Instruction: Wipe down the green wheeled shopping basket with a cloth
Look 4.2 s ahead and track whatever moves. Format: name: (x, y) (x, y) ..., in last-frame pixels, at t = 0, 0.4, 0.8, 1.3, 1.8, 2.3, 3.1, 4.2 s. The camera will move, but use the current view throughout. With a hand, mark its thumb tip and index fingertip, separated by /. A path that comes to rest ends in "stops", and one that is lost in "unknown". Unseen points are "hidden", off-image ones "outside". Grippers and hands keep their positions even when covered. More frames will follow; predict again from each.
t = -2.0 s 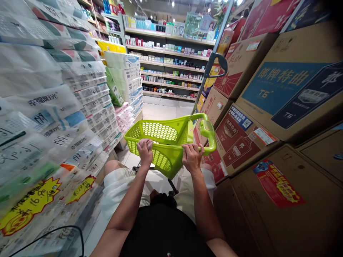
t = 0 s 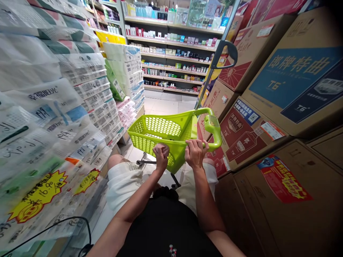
small pinkish-grey cloth: (163, 149) (171, 153) (166, 155) (161, 150) (160, 151) (155, 153) (148, 146) hidden
left hand: (165, 157)/(165, 151) (171, 160)/(173, 155) (167, 160)/(168, 156) (162, 156)/(161, 152) (161, 157)/(160, 152) (156, 156)/(155, 152) (149, 152)/(147, 148) unknown
right hand: (188, 148)/(185, 143) (188, 147)/(185, 143) (187, 147)/(185, 142) (188, 147)/(185, 143) (194, 147)/(190, 144) (170, 146)/(169, 143) (172, 147)/(171, 144) (161, 148)/(159, 142)

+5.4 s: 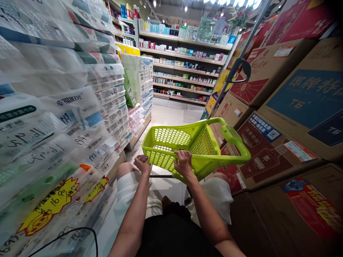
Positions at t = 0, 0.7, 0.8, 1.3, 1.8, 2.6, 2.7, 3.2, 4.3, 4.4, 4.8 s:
small pinkish-grey cloth: (143, 158) (143, 156) (143, 156) (155, 156) (152, 153) (162, 150) (154, 148) (146, 151) (171, 158) (163, 156) (180, 160)
left hand: (146, 159)/(141, 156) (145, 159)/(140, 153) (145, 160)/(140, 154) (155, 163)/(152, 154) (152, 159)/(149, 151) (159, 155)/(162, 147) (154, 155)/(154, 146) (150, 157)/(146, 149) (168, 164)/(167, 155) (164, 163)/(162, 154) (178, 169)/(181, 159)
right hand: (178, 159)/(174, 153) (181, 160)/(178, 155) (181, 160)/(178, 155) (181, 160)/(178, 154) (193, 160)/(190, 151) (188, 163)/(185, 156) (187, 163)/(185, 156) (185, 164)/(183, 154) (187, 164)/(184, 153) (190, 164)/(187, 153) (205, 163)/(200, 158)

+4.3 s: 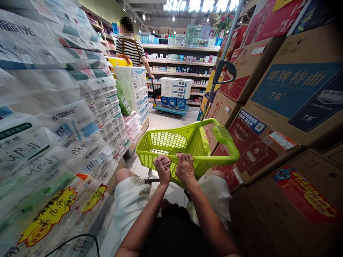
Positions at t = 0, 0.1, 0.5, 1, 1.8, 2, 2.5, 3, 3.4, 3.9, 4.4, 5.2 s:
small pinkish-grey cloth: (165, 161) (157, 160) (174, 162) (180, 157) (190, 166) (184, 174) (163, 171) (157, 166) (155, 164) (152, 163) (147, 164) (142, 167)
left hand: (162, 167)/(161, 158) (158, 166)/(156, 158) (173, 172)/(174, 161) (178, 165)/(179, 155) (189, 172)/(191, 165) (186, 179)/(189, 174) (165, 175)/(163, 169) (159, 168)/(155, 162) (156, 166)/(152, 161) (154, 167)/(149, 160) (149, 169)/(145, 163) (145, 168)/(139, 164)
right hand: (180, 165)/(176, 155) (183, 165)/(179, 155) (197, 163)/(192, 158) (209, 162)/(203, 153) (212, 162)/(206, 153) (212, 162)/(206, 153) (210, 162)/(204, 154) (208, 161)/(204, 154) (179, 164)/(174, 154) (184, 163)/(179, 156) (188, 163)/(182, 156) (188, 163)/(183, 156)

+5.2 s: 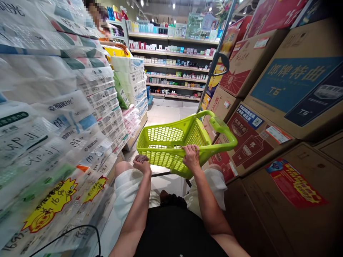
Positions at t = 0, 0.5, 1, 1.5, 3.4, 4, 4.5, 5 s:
green wheeled shopping basket: (180, 143) (180, 143) (180, 143) (180, 142) (182, 138) (183, 137) (183, 136) (185, 138)
small pinkish-grey cloth: (141, 158) (149, 158) (156, 158) (163, 157) (147, 154) (166, 153) (183, 140) (188, 143)
right hand: (187, 155)/(182, 149) (187, 155)/(182, 149) (187, 155)/(182, 149) (188, 154)/(183, 149) (168, 156)/(161, 150) (188, 151)/(182, 147) (207, 139)/(203, 135) (209, 141)/(204, 139)

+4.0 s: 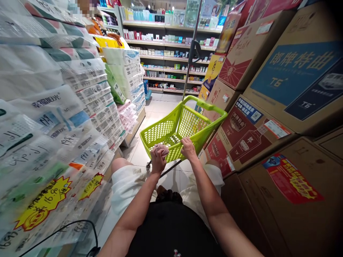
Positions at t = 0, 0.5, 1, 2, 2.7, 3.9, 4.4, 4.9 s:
small pinkish-grey cloth: (162, 150) (179, 136) (184, 139) (173, 142) (153, 150) (159, 150) (157, 149) (158, 155)
left hand: (162, 157)/(163, 149) (177, 142)/(181, 135) (186, 145)/(189, 143) (171, 148)/(175, 144) (154, 152)/(158, 148) (157, 152)/(161, 147) (157, 153)/(157, 147) (155, 156)/(155, 148)
right hand: (184, 147)/(178, 143) (204, 134)/(200, 130) (205, 137)/(200, 134) (204, 136)/(200, 135) (204, 136)/(200, 134) (184, 152)/(177, 148) stops

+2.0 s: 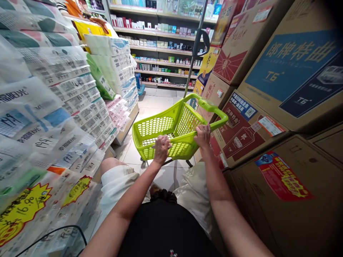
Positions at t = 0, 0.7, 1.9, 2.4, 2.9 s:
small pinkish-grey cloth: (166, 142) (144, 150) (151, 150) (149, 149) (150, 156)
left hand: (163, 148)/(168, 143) (146, 153)/(150, 148) (149, 153)/(153, 148) (149, 154)/(149, 148) (146, 157)/(147, 149)
right hand: (198, 135)/(194, 133) (198, 134)/(194, 132) (177, 151)/(170, 148) stops

